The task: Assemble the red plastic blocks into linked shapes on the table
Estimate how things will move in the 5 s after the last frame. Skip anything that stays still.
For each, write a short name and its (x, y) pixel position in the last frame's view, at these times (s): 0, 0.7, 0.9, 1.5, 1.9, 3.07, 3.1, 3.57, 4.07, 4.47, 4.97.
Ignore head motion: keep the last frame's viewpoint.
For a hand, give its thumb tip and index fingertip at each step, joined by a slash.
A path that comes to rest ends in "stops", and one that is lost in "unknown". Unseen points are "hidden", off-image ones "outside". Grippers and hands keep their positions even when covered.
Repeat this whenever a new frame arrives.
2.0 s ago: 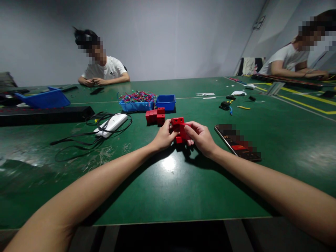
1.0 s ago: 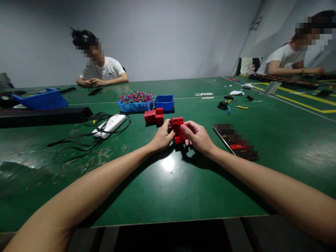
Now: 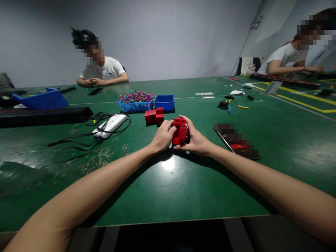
flat red plug-in block: (148, 118) (149, 116) (148, 115) (140, 117) (146, 115) (182, 118) (182, 118) (182, 120) (189, 115) (189, 120) (193, 125)
left hand: (177, 126)/(180, 125) (148, 112)/(149, 111) (148, 113)/(147, 111) (135, 117)/(132, 111) (142, 110)/(141, 105) (183, 139)/(181, 118) (184, 142)/(183, 119) (184, 149)/(184, 125) (185, 149)/(182, 120) (184, 148)/(178, 117) (184, 145)/(176, 113)
right hand: (174, 151)/(179, 115) (175, 148)/(179, 119) (175, 149)/(179, 119) (175, 149)/(178, 119) (175, 154)/(173, 122) (173, 148)/(178, 124) (174, 148)/(179, 123) (175, 146)/(180, 124) (193, 116)/(190, 119) (188, 121)/(197, 119) (189, 130)/(188, 123)

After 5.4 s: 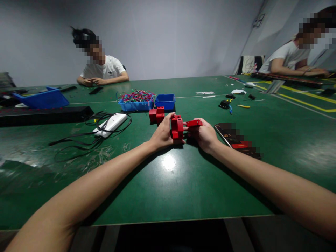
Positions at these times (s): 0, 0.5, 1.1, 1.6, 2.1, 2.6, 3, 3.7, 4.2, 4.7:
right hand: (188, 127)/(194, 122) (190, 123)/(192, 120) (185, 129)/(189, 122) (185, 128)/(190, 121) (186, 122)/(192, 121) (187, 129)/(189, 122) (189, 130)/(189, 123) (189, 130)/(193, 123) (188, 123)/(196, 122) (186, 120)/(193, 128)

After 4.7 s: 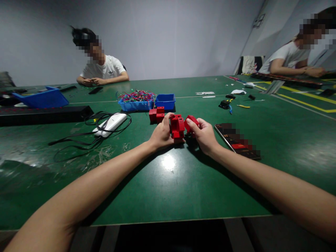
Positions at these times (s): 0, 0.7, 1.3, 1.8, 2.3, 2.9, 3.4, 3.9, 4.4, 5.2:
flat red plug-in block: (192, 125) (182, 143) (185, 133) stops
left hand: (184, 142)/(175, 115) (183, 142)/(180, 116) (186, 148)/(186, 120) (184, 144)/(181, 121) (184, 144)/(179, 124) (184, 145)/(180, 123) (185, 145)/(181, 121) (184, 144)/(180, 115) stops
right hand: (187, 120)/(194, 128) (173, 157)/(177, 134) (174, 143)/(182, 124) (175, 141)/(181, 122) (176, 138)/(181, 122) (176, 139)/(180, 122) (182, 134)/(180, 119) (179, 136)/(181, 123) (181, 134)/(183, 125) (180, 133)/(185, 118)

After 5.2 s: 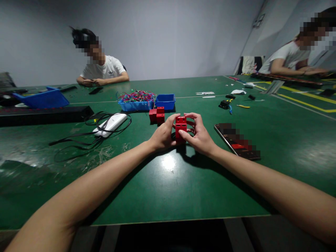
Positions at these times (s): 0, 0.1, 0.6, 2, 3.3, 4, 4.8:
red plastic block assembly: (181, 130) (181, 129) (181, 129) (180, 130) (180, 129) (183, 131) (193, 121)
flat red plug-in block: (184, 131) (184, 131) (185, 131) (184, 131) (183, 131) (186, 129) (195, 120)
left hand: (181, 141)/(181, 115) (181, 141)/(181, 116) (183, 142)/(182, 115) (183, 128)/(178, 119) (183, 127)/(178, 119) (187, 135)/(182, 117) (184, 139)/(183, 132)
right hand: (180, 132)/(185, 118) (179, 133)/(185, 116) (179, 132)/(179, 116) (179, 135)/(174, 124) (178, 134)/(174, 124) (179, 141)/(179, 118) (188, 125)/(191, 112)

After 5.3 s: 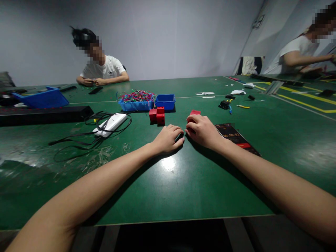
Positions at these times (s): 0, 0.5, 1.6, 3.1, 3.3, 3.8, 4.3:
red plastic block assembly: (195, 116) (204, 112) stops
flat red plug-in block: (198, 113) (207, 109) stops
red U-shaped base block: (161, 116) (161, 116) (161, 116) (179, 122) (178, 123) (177, 127) (184, 125)
left hand: (184, 140)/(184, 136) (184, 140)/(184, 135) (178, 134)/(175, 124) (177, 133)/(178, 123) (176, 133)/(175, 122) (183, 138)/(180, 130) (183, 138)/(185, 132)
right hand: (187, 129)/(186, 130) (191, 126)/(198, 126) (186, 136)/(179, 130) (185, 136)/(178, 131) (185, 136)/(177, 131) (188, 136)/(181, 132) (185, 127)/(186, 132)

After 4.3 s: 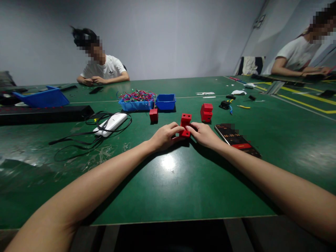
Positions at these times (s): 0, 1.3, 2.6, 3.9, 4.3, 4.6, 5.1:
left hand: (184, 138)/(185, 132) (181, 133)/(180, 134) (180, 127)/(179, 134) (179, 127)/(180, 134) (179, 127)/(181, 133) (179, 127)/(180, 133) (182, 131)/(181, 133)

